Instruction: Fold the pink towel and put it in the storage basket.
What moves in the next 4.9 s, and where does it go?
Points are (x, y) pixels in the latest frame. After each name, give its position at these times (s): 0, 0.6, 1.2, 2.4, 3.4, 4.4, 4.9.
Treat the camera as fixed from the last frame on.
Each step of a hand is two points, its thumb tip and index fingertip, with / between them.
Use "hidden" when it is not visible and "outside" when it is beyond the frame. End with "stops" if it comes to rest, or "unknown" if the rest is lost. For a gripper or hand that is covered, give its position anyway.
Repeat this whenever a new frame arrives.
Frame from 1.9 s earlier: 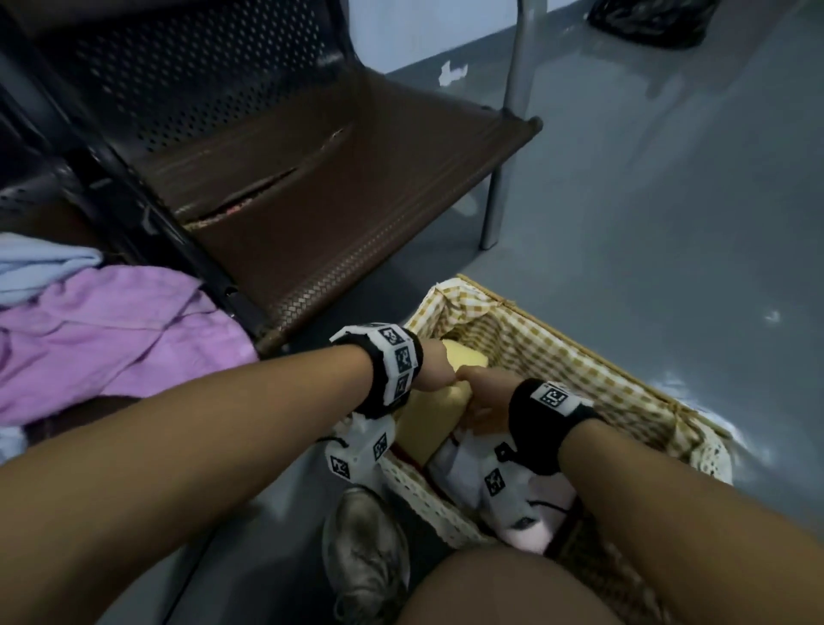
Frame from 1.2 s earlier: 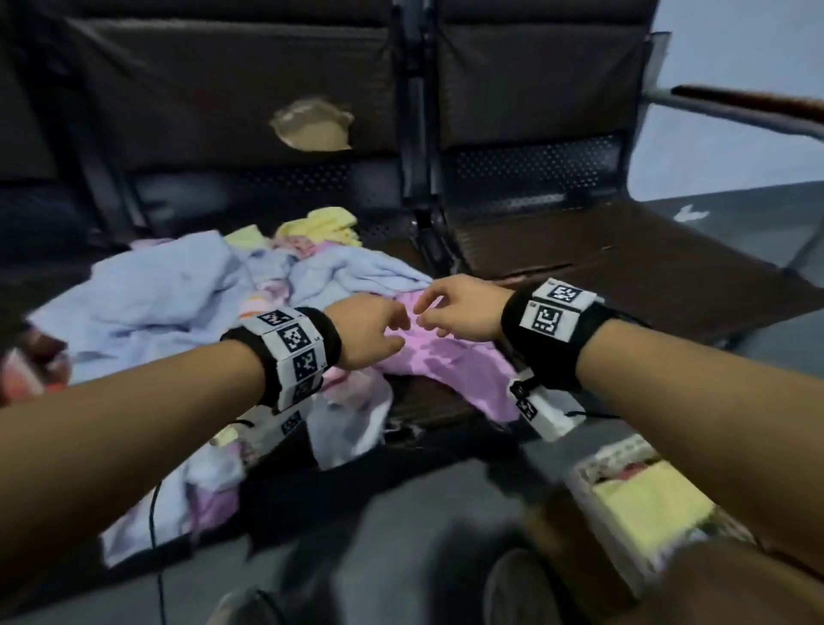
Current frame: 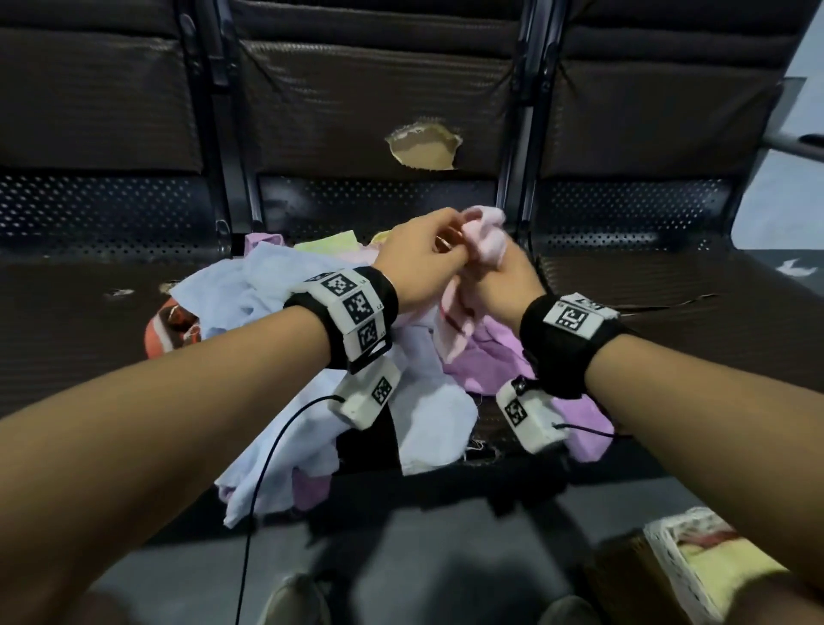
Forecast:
pink towel with stripes: (466, 277) (481, 290) (511, 289) (500, 328) (485, 321) (487, 285) (467, 306)
left hand: (466, 251)/(471, 233) (452, 236)/(463, 247) (402, 299)/(392, 303) (471, 269)/(476, 281) (462, 254)/(453, 272) (464, 174)/(439, 180) (436, 183)/(447, 203)
right hand: (457, 268)/(454, 240) (509, 299)/(533, 266) (579, 234)/(560, 228) (517, 269)/(529, 256) (513, 260)/(505, 268) (531, 203)/(536, 201) (513, 337)/(486, 344)

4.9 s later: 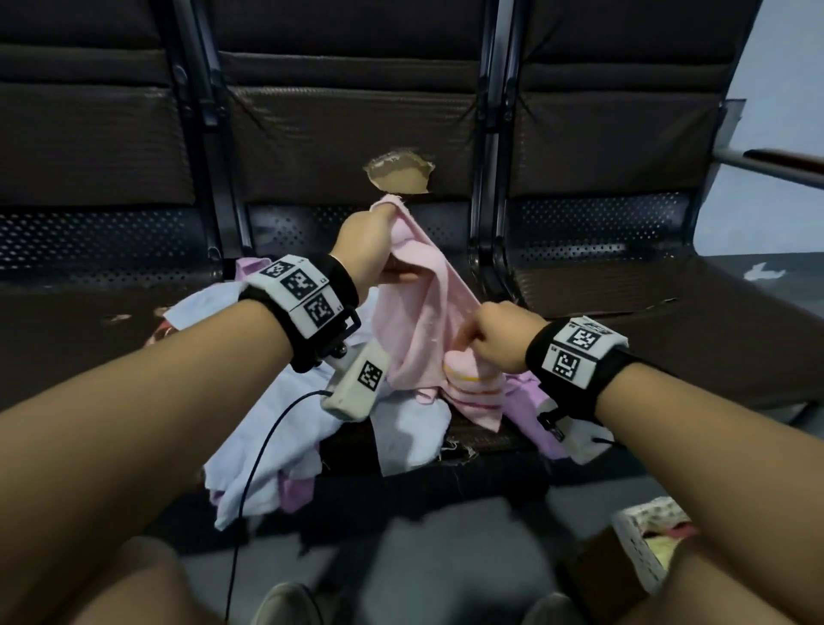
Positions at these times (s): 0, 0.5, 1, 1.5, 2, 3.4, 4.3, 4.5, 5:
pink towel with stripes: (431, 316) (412, 308) (414, 328) (415, 321) (441, 277) (487, 260) (473, 238) (469, 343) (463, 351)
left hand: (398, 209)/(408, 226) (380, 196)/(402, 230) (323, 260)/(349, 256) (295, 224)/(306, 237) (334, 194)/(337, 184) (442, 203)/(461, 175) (423, 234)/(436, 227) (421, 342)/(416, 353) (429, 306)/(421, 323)
right hand: (477, 343)/(454, 351) (409, 329)/(446, 356) (489, 328)/(494, 343) (510, 317)/(504, 321) (553, 186)/(559, 220) (501, 173)/(470, 160) (510, 233)/(511, 248) (507, 358)/(507, 367) (498, 322)/(501, 328)

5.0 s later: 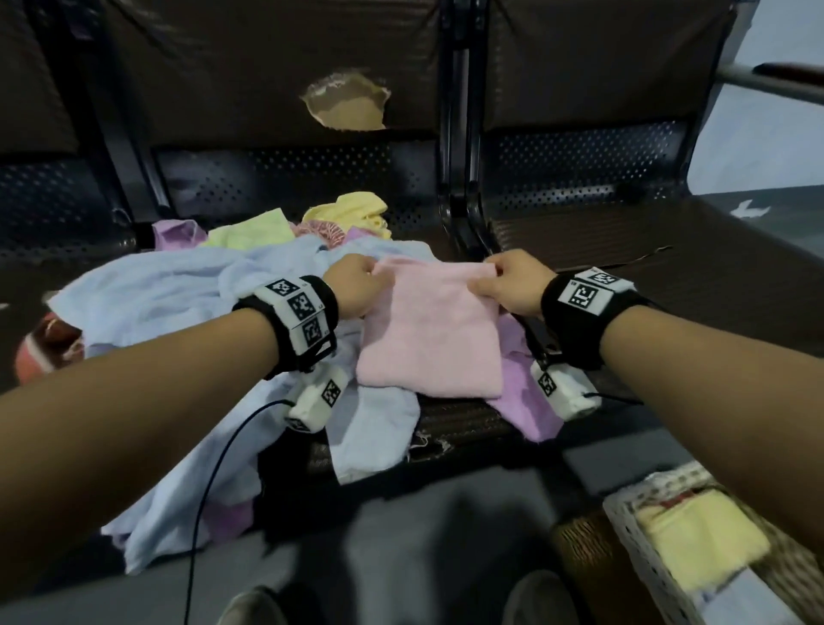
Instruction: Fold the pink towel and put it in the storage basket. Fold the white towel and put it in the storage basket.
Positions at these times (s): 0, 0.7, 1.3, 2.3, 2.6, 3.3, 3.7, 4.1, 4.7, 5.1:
pink towel with stripes: (431, 330) (425, 323) (430, 346) (780, 352) outside outside outside outside hidden hidden
bluish white towel: (232, 438) (232, 438) (232, 438) (232, 438) (232, 438) (232, 438) (232, 438) (232, 438) (179, 432) (196, 409)
left hand: (390, 272)/(380, 294) (389, 377)/(396, 330) (385, 302)/(364, 316) (719, 314)/(687, 326) outside (773, 599)/(739, 583) (790, 486)/(775, 473) (443, 318)/(448, 309) (286, 310)/(283, 317) (357, 331)/(306, 228)
right hand: (474, 287)/(478, 294) (462, 372)/(450, 343) (465, 319)/(476, 327) (723, 326)/(694, 314) outside (772, 624)/outside (790, 474)/(808, 504) (471, 309)/(467, 314) (290, 358)/(316, 326) (368, 242)/(364, 242)

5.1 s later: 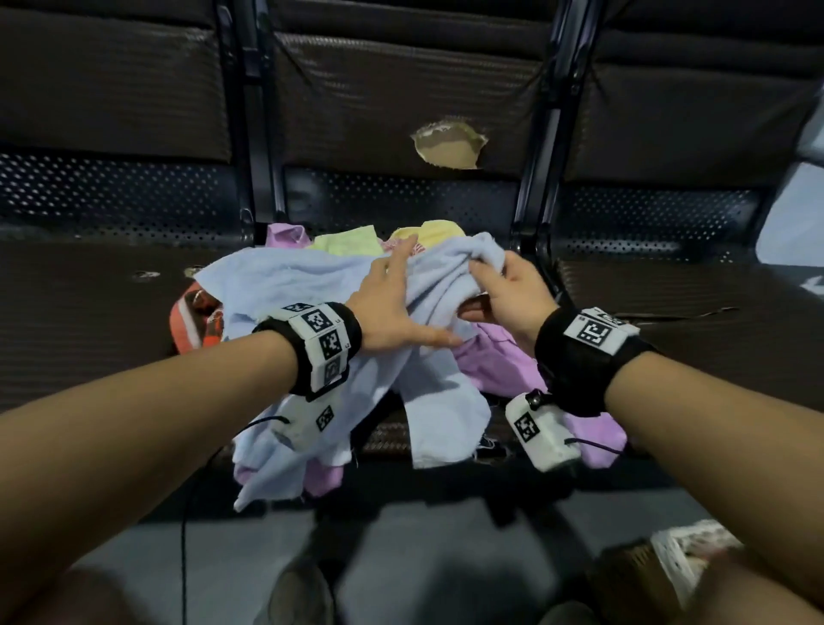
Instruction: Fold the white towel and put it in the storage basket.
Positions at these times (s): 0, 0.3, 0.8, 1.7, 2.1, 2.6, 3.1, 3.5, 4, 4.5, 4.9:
bluish white towel: (380, 361) (444, 339) (467, 348) (458, 339) (448, 332) (432, 329) (412, 330) (432, 331) (429, 329) (450, 329) (463, 330)
left hand: (458, 334)/(419, 246) (434, 281)/(429, 259) (537, 290)/(500, 287) (420, 256)/(423, 256) (394, 237)/(415, 235) (361, 229)/(367, 249) (341, 213)/(343, 219) (403, 231)/(423, 221) (376, 210)/(388, 198) (312, 242)/(345, 236) (367, 263)/(352, 244)
right hand: (471, 264)/(465, 263) (558, 240)/(579, 230) (507, 309)/(508, 308) (523, 297)/(521, 313) (485, 307)/(484, 297) (493, 314)/(505, 287) (470, 342)/(436, 349) (398, 322)/(429, 336) (463, 355)/(503, 360) (536, 273)/(547, 294) (587, 275)/(565, 226)

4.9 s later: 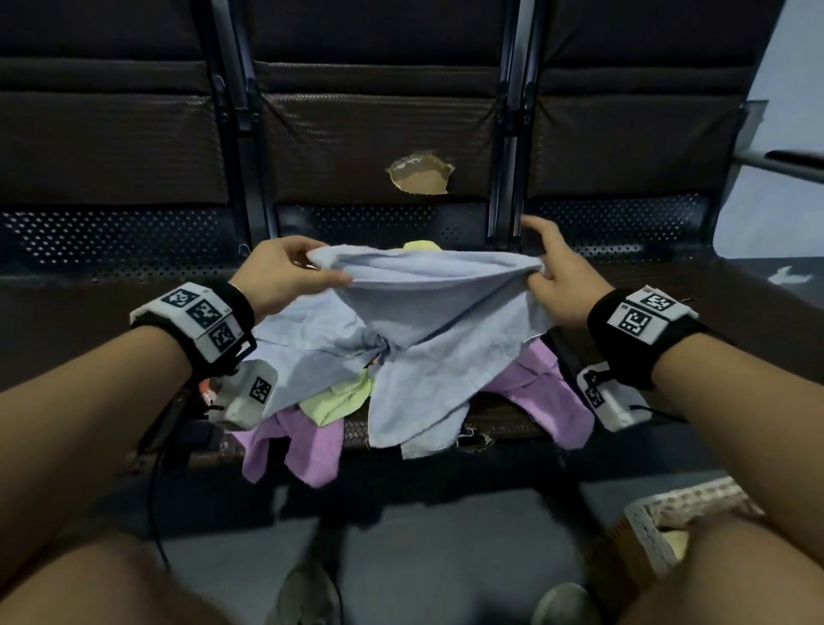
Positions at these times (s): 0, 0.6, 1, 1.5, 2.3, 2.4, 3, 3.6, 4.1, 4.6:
bluish white towel: (431, 329) (447, 274) (461, 245) (476, 290) (477, 178) (473, 219) (458, 353) (453, 335) (454, 324) (456, 351)
left hand: (347, 279)/(333, 264) (316, 85)/(290, 156) (439, 84)/(441, 157) (450, 210)/(461, 155) (440, 134)/(444, 131) (437, 202)/(427, 198) (426, 330)/(420, 340) (419, 295)/(407, 291) (410, 351)/(414, 345) (411, 311)/(399, 330)
right hand: (534, 275)/(512, 236) (528, 158)/(568, 197) (503, 126)/(490, 154) (491, 206)/(462, 200) (536, 141)/(540, 167) (521, 202)/(519, 224) (496, 350)/(506, 360) (486, 315)/(493, 297) (498, 351)/(497, 355) (494, 335)/(502, 349)

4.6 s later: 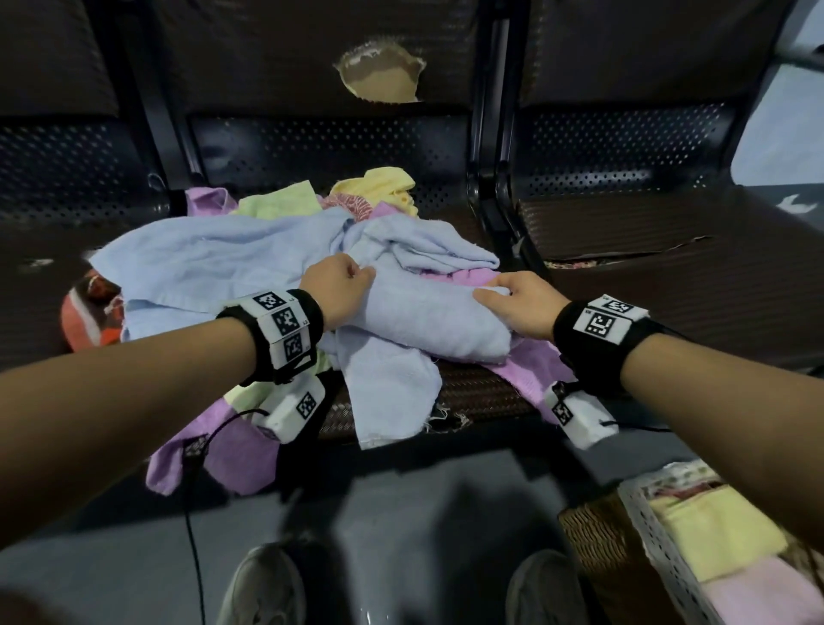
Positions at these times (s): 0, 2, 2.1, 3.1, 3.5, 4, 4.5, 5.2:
bluish white towel: (427, 312) outside outside hidden hidden hidden hidden hidden
bluish white towel: (212, 264) (212, 264) (212, 264) (212, 264) (165, 250) (234, 283) (420, 248) (465, 295)
right hand: (475, 291)/(484, 307) outside outside (400, 299)/(401, 298) (373, 293)/(380, 293) (357, 265)/(360, 270) (538, 192)/(513, 182) (531, 187)/(514, 178)

